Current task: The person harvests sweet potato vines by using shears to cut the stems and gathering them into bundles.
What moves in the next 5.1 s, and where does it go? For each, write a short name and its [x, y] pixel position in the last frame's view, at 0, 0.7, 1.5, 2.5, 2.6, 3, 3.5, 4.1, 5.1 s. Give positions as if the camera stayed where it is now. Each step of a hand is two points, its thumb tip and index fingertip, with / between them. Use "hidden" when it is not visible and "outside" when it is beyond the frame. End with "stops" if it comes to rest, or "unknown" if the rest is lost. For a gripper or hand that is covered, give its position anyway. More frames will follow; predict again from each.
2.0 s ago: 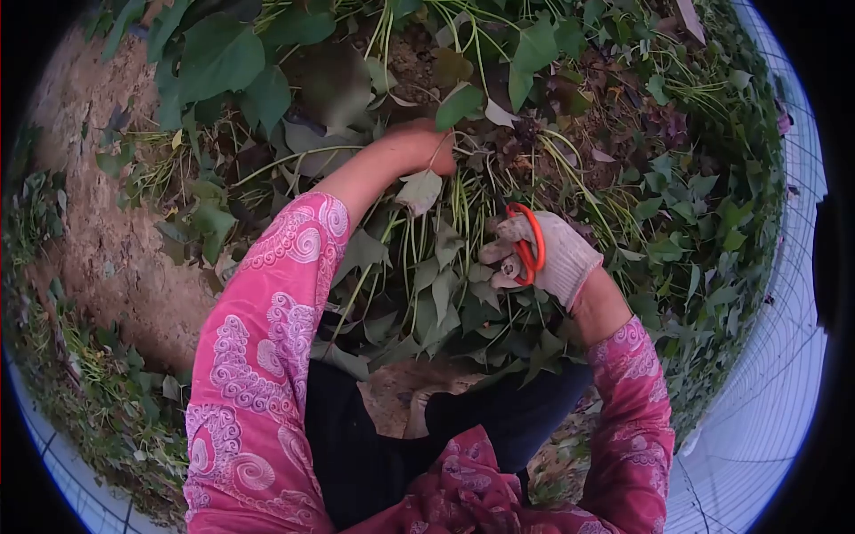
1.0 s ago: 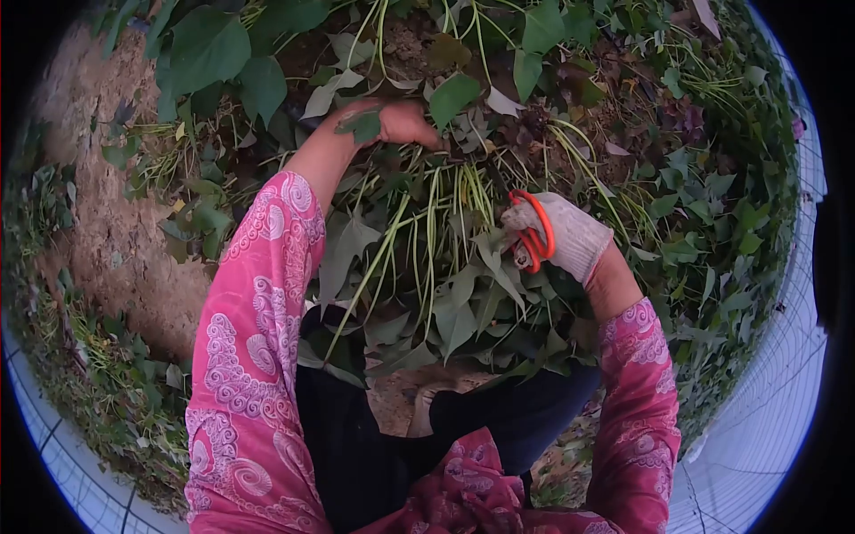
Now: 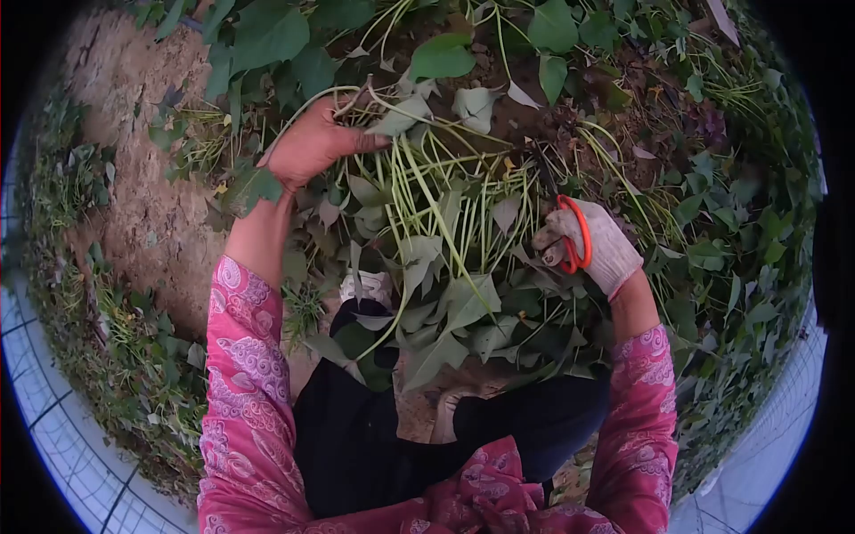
orange-handled shears: [561, 211] [551, 212] [549, 213] [464, 288] [442, 254] [418, 235] [527, 298] [527, 239] [563, 202]
bundle of sweet potato vines: [421, 200] [398, 201] [403, 193] [401, 182] [389, 183] [376, 222] [199, 248] [249, 270] [439, 213]
left hand: [388, 141]/[396, 112] [371, 158]/[380, 122] [349, 118]/[381, 105] [378, 158]/[369, 127] [375, 174]/[365, 141] [357, 207]/[359, 176] [89, 284]/[111, 238] [190, 251]/[188, 172] [481, 162]/[465, 159]
right hand: [555, 212]/[547, 225] [543, 216]/[537, 227] [541, 217]/[534, 225] [492, 332]/[447, 301] [447, 296]/[411, 278] [408, 248]/[393, 254] [517, 326]/[496, 275] [528, 243]/[504, 228] [549, 218]/[551, 225]

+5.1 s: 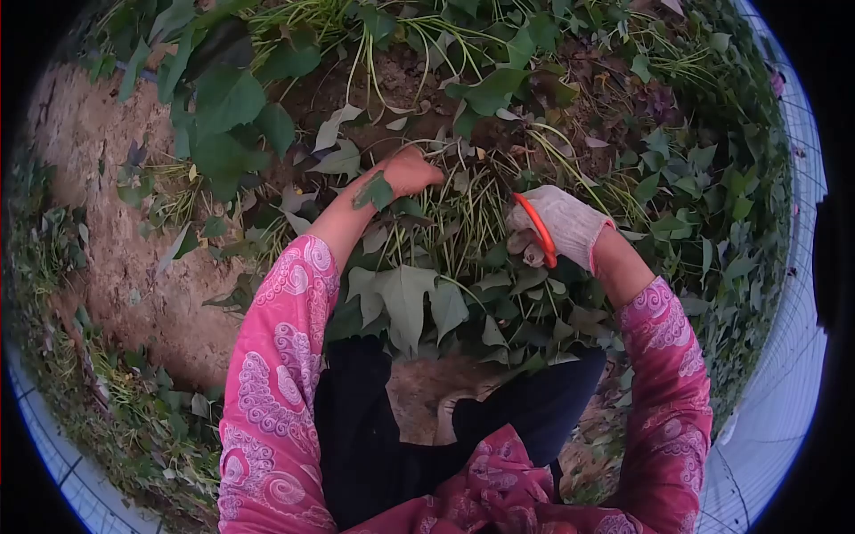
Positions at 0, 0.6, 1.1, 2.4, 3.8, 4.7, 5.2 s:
orange-handled shears: [522, 207] [513, 188] [515, 217] [559, 218] [537, 233] [540, 261] [546, 134]
bundle of sweet potato vines: [407, 234] [415, 232] [363, 227] [386, 219] [431, 263] [265, 307] [468, 305]
left hand: [440, 178]/[424, 178] [443, 173]/[439, 166] [356, 172]/[354, 150] [390, 193]/[400, 164] [454, 245]/[465, 228] [191, 303]/[186, 274] [473, 303]/[477, 295]
right hand: [511, 225]/[514, 230] [508, 224]/[497, 209] [509, 237]/[518, 244] [550, 226]/[550, 237] [521, 246]/[533, 254] [537, 276]/[534, 281] [538, 143]/[540, 152]

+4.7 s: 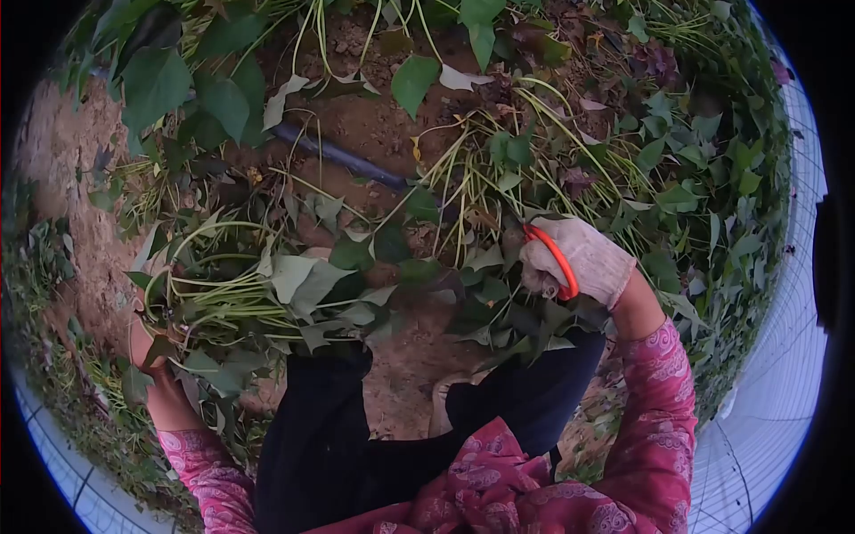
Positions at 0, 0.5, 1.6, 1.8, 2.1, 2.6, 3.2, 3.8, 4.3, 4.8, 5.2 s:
orange-handled shears: [533, 238] [534, 91] [574, 220] [576, 181] [561, 176] [569, 155] [565, 154] [547, 152] [560, 194] [528, 213] [600, 261]
bundle of sweet potato vines: [240, 300] [450, 291] [472, 276] [442, 231] [432, 224] [462, 249] [475, 250] [466, 236] [471, 265] [465, 237] [258, 337]
left hand: [164, 304]/[159, 274] [455, 290]/[459, 280] [493, 250]/[509, 231] [439, 198]/[457, 173] [430, 182]/[422, 161] [470, 223]/[483, 193] [492, 221]/[500, 192] [470, 211]/[481, 185] [462, 264]/[477, 237] [478, 209]/[482, 169] [109, 257]/[121, 273]
right hand: [530, 255]/[526, 261] [524, 102]/[527, 112] [571, 239]/[573, 235] [574, 198]/[557, 189] [559, 196]/[553, 200] [567, 175]/[572, 181] [567, 173]/[572, 177] [553, 172]/[564, 168] [560, 204]/[565, 194] [533, 217]/[531, 187] [593, 273]/[580, 235]

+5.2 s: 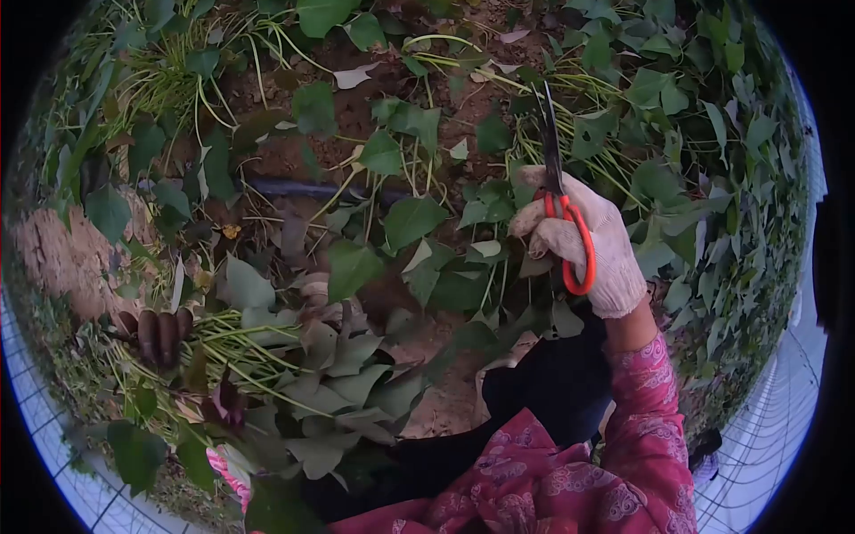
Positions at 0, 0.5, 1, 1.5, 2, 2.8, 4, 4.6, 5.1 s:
orange-handled shears: [558, 204] [540, 278] [580, 309] [642, 312] [763, 213] [596, 141] [634, 225] [569, 179] [583, 177]
bundle of sweet potato vines: [261, 367] [373, 355] [418, 310] [379, 107] [435, 196] [486, 194] [287, 222] [424, 223] [452, 237]
left hand: [130, 335]/[140, 344] [357, 338]/[385, 300] [399, 298]/[415, 266] outside [461, 221]/[457, 207] [531, 169]/[511, 141] [114, 202]/[158, 171] [422, 227]/[415, 218] [447, 223]/[475, 193]
right hand: [548, 223]/[529, 182] [545, 281]/[549, 267] [585, 314]/[583, 297] [645, 332]/[618, 301] [775, 249]/[729, 188] [586, 150]/[587, 161] [641, 215]/[646, 214] [566, 188]/[576, 186] [585, 186]/[595, 185]

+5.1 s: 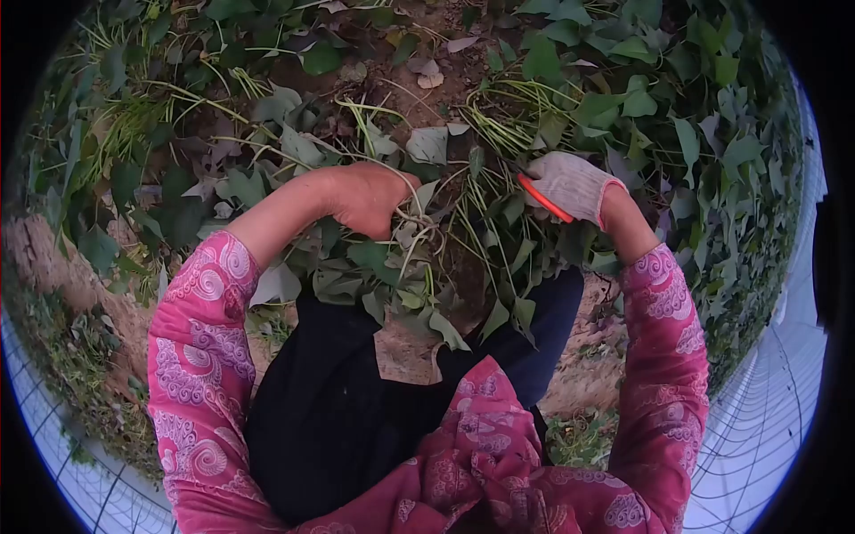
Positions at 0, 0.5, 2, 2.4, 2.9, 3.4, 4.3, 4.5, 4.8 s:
orange-handled shears: [528, 186] [519, 170] [487, 196] [507, 213] [545, 291] [547, 297] [549, 310] [596, 317] [602, 347]
bundle of sweet potato vines: [387, 247] [419, 243] [428, 238] [391, 225] [246, 278] [461, 237] [399, 199] [282, 91] outside
left hand: [381, 236]/[412, 204] [445, 228]/[457, 206] [423, 199]/[435, 171] [372, 179]/[373, 179] [107, 281]/[148, 197] [494, 194]/[559, 165] [366, 164]/[374, 88] outside unknown
right hand: [528, 195]/[539, 194] [521, 182]/[524, 181] [470, 219]/[475, 193] [497, 229]/[498, 189] [526, 308]/[526, 273] [440, 251]/[445, 237] [544, 323]/[546, 295] [588, 334]/[589, 302] [595, 367]/[595, 329]

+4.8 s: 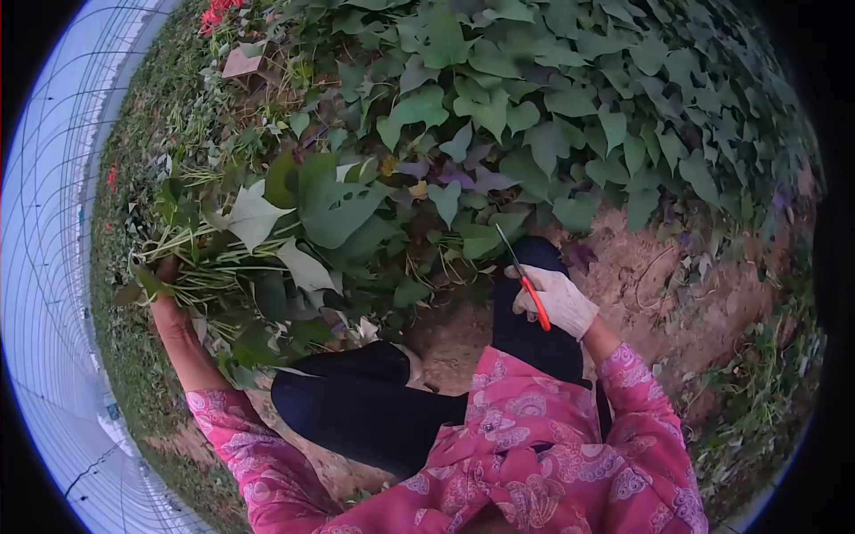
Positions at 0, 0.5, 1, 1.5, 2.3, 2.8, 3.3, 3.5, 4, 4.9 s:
orange-handled shears: [525, 282] [646, 297] [733, 395] [707, 358] [626, 324] [600, 320] [605, 321] [625, 307] [556, 208] [502, 115]
bundle of sweet potato vines: [234, 267] [403, 97] [678, 345] [641, 355] [618, 314] stops
left hand: [156, 260]/[167, 244] [297, 18]/[317, 14] [662, 308]/[662, 310] [633, 333]/[629, 329] [461, 289]/[460, 275] [335, 298]/[342, 281] [496, 150]/[497, 138] [411, 150]/[418, 145] [357, 153]/[356, 138] [384, 118]/[384, 92]
right hand: [521, 303]/[509, 274] [635, 306]/[631, 300] [726, 391]/[734, 379] [701, 354]/[709, 343] [625, 323]/[627, 311] [602, 309]/[603, 296] [608, 319]/[609, 300] [618, 308]/[617, 294] [553, 217]/[545, 192] [493, 119]/[495, 122]

